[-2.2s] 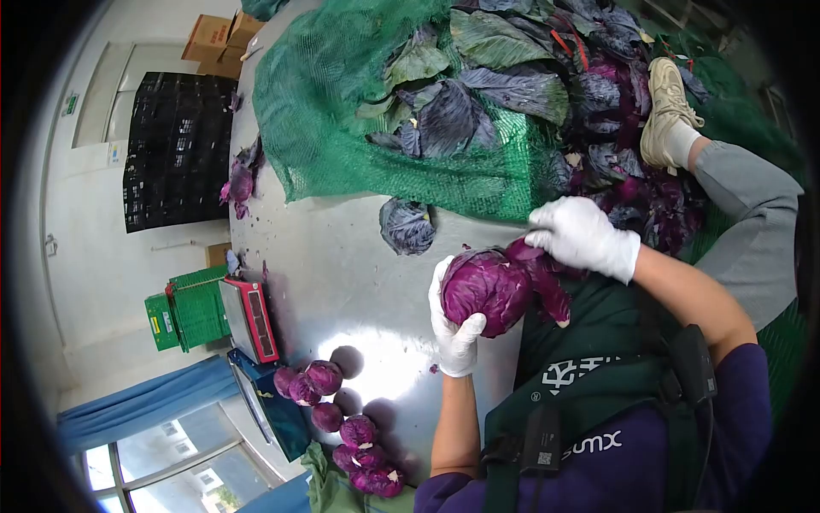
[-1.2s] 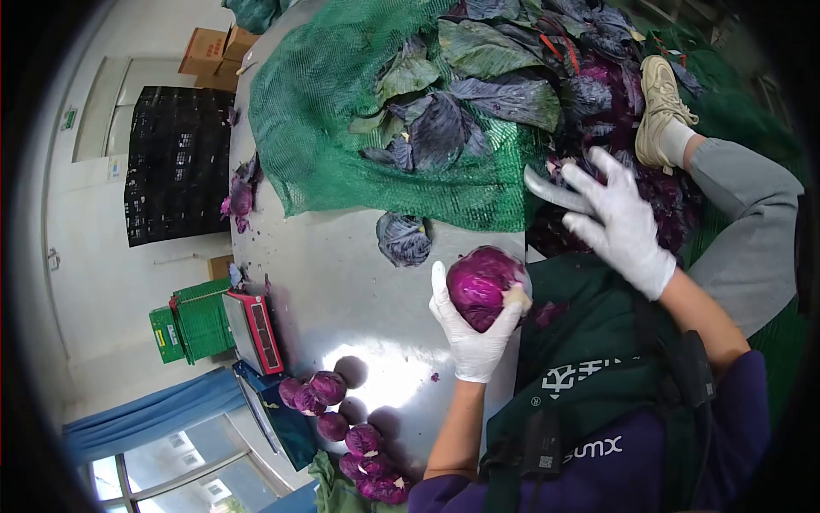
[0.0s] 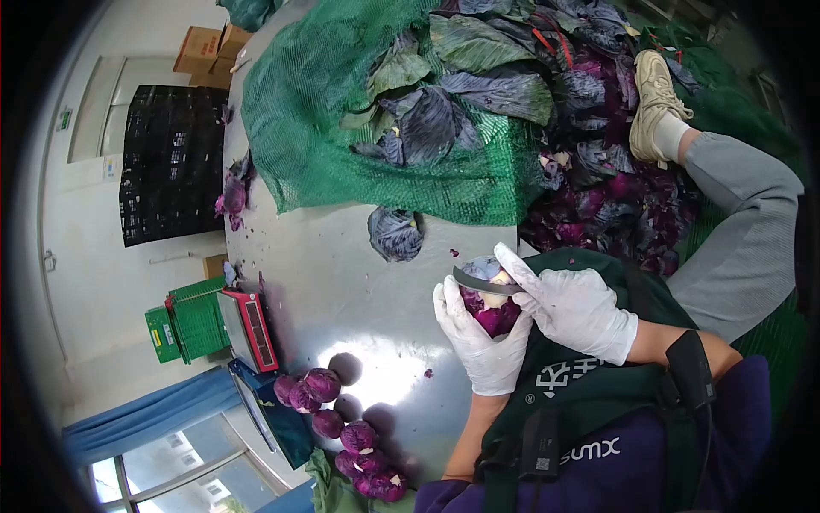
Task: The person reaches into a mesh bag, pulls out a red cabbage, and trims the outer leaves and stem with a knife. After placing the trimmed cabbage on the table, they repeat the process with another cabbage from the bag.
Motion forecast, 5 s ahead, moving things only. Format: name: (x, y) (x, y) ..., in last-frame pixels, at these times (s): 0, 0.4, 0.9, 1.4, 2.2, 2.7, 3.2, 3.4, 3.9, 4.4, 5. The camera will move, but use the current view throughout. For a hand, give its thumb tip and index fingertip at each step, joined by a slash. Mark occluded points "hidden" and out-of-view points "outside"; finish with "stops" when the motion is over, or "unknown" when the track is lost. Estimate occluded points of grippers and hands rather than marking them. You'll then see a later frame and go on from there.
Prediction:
red cabbage: (491, 298) (495, 297) (490, 296) (485, 304) (457, 293) (470, 280) (470, 278) (471, 278) (455, 291) (455, 277) (450, 279)
curved knife: (496, 285) (495, 244) (507, 261) (500, 247) (479, 266) (463, 281) (489, 255) (459, 286) (458, 286) (457, 286) (482, 252)
left hand: (526, 307)/(451, 279) (531, 309)/(451, 285) (526, 306)/(442, 290) (517, 340)/(444, 289) (407, 315)/(439, 278) (431, 297)/(442, 270) (448, 284)/(440, 275) (452, 284)/(440, 276) (398, 305)/(445, 268) (403, 298)/(439, 263) (407, 299)/(450, 257)
right hand: (522, 301)/(505, 248) (524, 255)/(511, 240) (524, 270)/(520, 240) (503, 293)/(500, 263) (550, 219)/(538, 178) (485, 311)/(469, 266) (496, 283)/(493, 254) (488, 296)/(487, 278) (558, 192)/(554, 182) (485, 297)/(478, 277) (486, 295)/(482, 259)

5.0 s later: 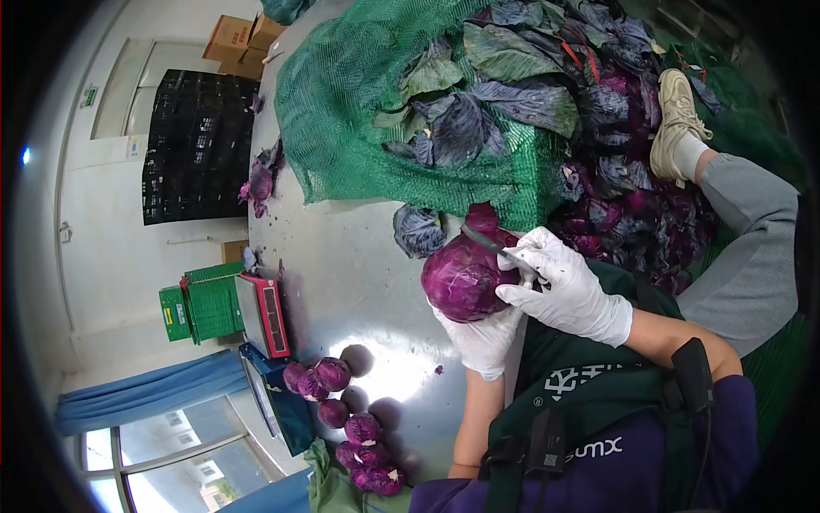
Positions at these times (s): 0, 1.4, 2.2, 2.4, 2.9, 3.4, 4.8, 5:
red cabbage: (469, 278) (501, 270) (507, 259) (512, 263) (505, 281) (514, 262) (527, 265) (527, 269)
curved knife: (502, 253) (510, 260) (505, 249) (503, 231) (554, 174) (500, 250) (509, 254) (573, 161)
left hand: (426, 294)/(471, 257) (528, 301)/(465, 240) (534, 275)/(469, 231) (540, 274)/(475, 230) (527, 323)/(473, 254) (540, 292)/(484, 229) (551, 298)/(498, 221) (544, 308)/(497, 227)
right hand: (503, 294)/(502, 260) (535, 280)/(521, 227) (533, 261)/(516, 214) (528, 245)/(516, 216) (564, 182)/(556, 183) (520, 292)/(516, 240) (555, 263)/(554, 247) (584, 174)/(582, 168)

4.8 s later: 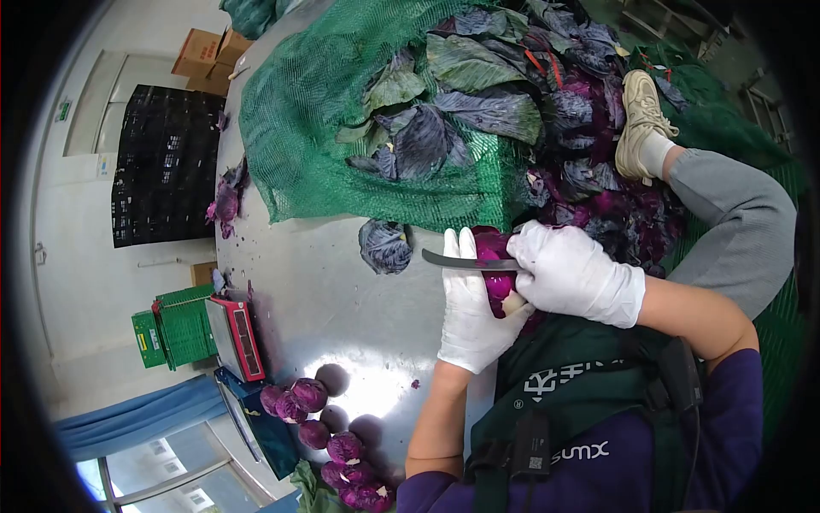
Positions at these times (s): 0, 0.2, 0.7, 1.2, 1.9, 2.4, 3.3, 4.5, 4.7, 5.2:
red cabbage: (496, 273) (496, 277) (456, 309) (445, 329) (375, 357) (354, 403) (308, 412) stops
red cabbage: hidden hidden hidden hidden hidden hidden hidden (283, 154) (287, 152) (350, 115)
curved knife: (477, 264) (537, 167) (478, 293) (463, 299) (445, 306) (508, 180) (517, 177) (448, 188) (449, 191) (480, 184)
green mesh bag: (361, 131) (361, 131) (361, 131) (361, 131) (361, 131) (361, 131) (361, 131) (358, 113) (353, 115) (351, 112)
left hand: (523, 304)/(464, 231) (517, 315)/(463, 237) (487, 345)/(416, 295) (443, 334)/(406, 312) (348, 385)/(359, 339) (340, 413)/(347, 401) (294, 411)/(304, 439) (259, 137)/(257, 143) (263, 131)/(258, 135) (312, 106)/(308, 120)
right hand: (524, 269)/(522, 253) (549, 179)/(547, 173) (491, 320)/(487, 283) (514, 251)/(502, 240) (447, 332)/(430, 319) (506, 213)/(498, 207) (495, 203)/(483, 197) (441, 201)/(423, 197) (440, 205)/(425, 203) (462, 197)/(446, 193)

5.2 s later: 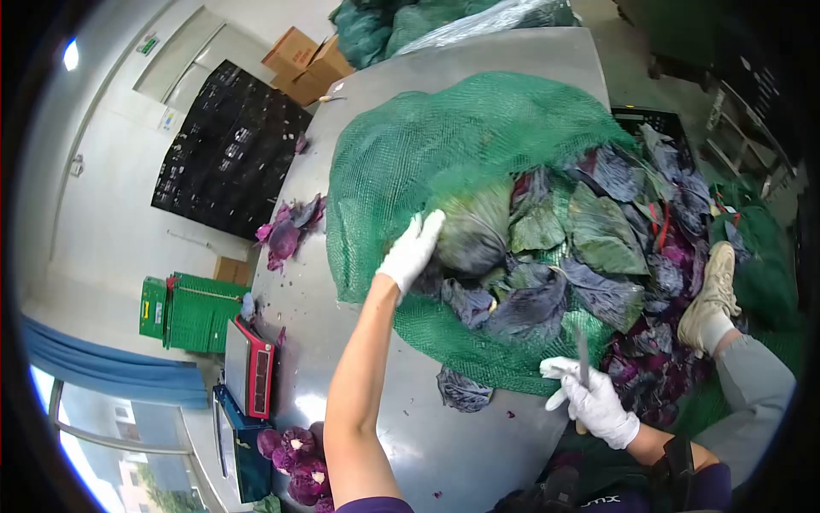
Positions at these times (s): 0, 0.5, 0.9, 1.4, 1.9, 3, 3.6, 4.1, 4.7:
red cabbage: (470, 233) (506, 283) (562, 400) (551, 426) (522, 456) (520, 473) (536, 439) (542, 436) (529, 454)
curved knife: (584, 368) (553, 262) (634, 340) (564, 403) hidden (554, 427) (550, 447) (562, 397) (544, 438)
left hand: (436, 212)/(417, 214) (528, 296)/(471, 267) (550, 428)/(507, 360) (574, 453)/(544, 407) (527, 486)/(484, 436) (535, 489)/(491, 447) (555, 456)/(511, 416) (553, 449)/(510, 411) (531, 480)/(517, 434)
right hand: (566, 377)/(549, 364) (525, 315)/(550, 246) (617, 365)/(622, 309) (557, 439)/(576, 391) (598, 378)/(604, 354) (559, 454)/(560, 441) (568, 462)/(571, 420) (575, 409)/(567, 393) (563, 462)/(566, 430)

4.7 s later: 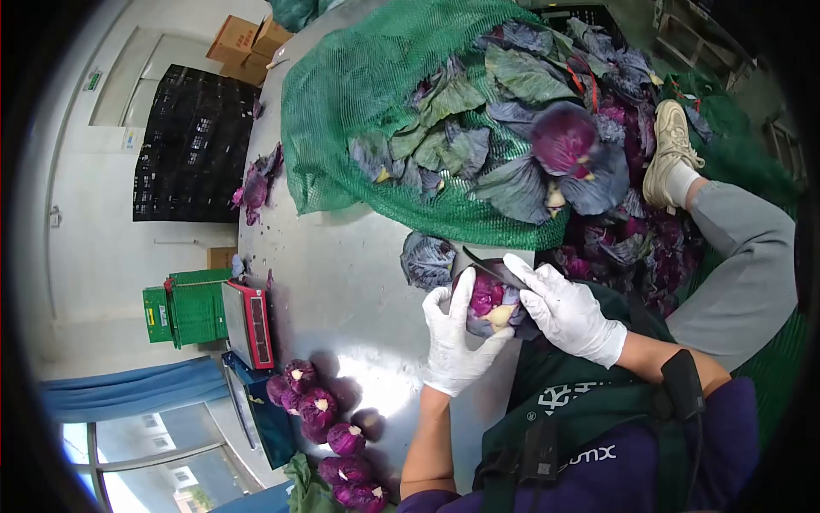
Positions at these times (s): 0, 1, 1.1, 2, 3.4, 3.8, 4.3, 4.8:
red cabbage: (489, 300) (502, 307) (502, 309) (506, 305) (482, 331) (493, 317) (499, 320) (509, 325)
curved knife: (493, 272) hidden hidden (558, 224) (524, 310) (501, 284) (493, 314) (520, 228)
left hand: (505, 338)/(466, 273) (526, 329)/(466, 292) (528, 334)/(466, 296) (507, 340)/(470, 276) (458, 332)/(447, 319) (517, 349)/(456, 301) (529, 341)/(466, 296) (540, 343)/(468, 313)
right hand: (525, 300)/(516, 261) (535, 231)/(534, 230) (539, 214)/(539, 225) (546, 234)/(550, 229) (520, 331)/(525, 312) (517, 309)/(507, 272) (527, 325)/(507, 276) (532, 241)/(524, 240)

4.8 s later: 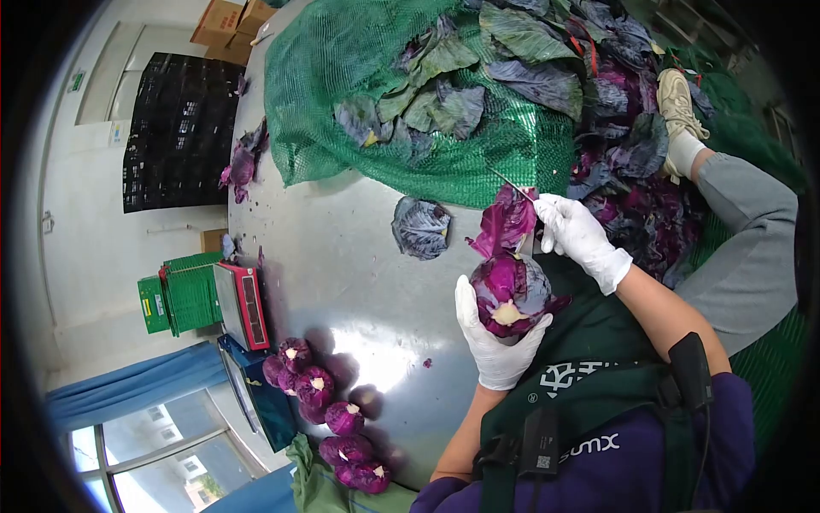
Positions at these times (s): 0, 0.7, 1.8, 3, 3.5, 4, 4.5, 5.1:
red cabbage: (510, 295) (504, 299) (491, 302) (505, 277) (484, 313) (497, 310) (501, 315) (478, 307)
curved knife: (519, 190) (541, 257) (503, 254) (489, 286) (580, 195) (501, 270) (507, 264) (594, 186)
left hand: (544, 314)/(466, 282) (546, 319)/(474, 288) (529, 312)/(451, 287) (542, 293)/(479, 250) (520, 337)/(451, 323) (503, 335)/(445, 306) (530, 336)/(469, 291) (482, 340)/(431, 287)
right hand: (533, 204)/(524, 203) (534, 277)/(544, 261) (510, 306)/(522, 260) (538, 272)/(534, 264) (570, 199)/(575, 197) (517, 315)/(499, 272) (521, 313)/(513, 281) (581, 188)/(579, 174)

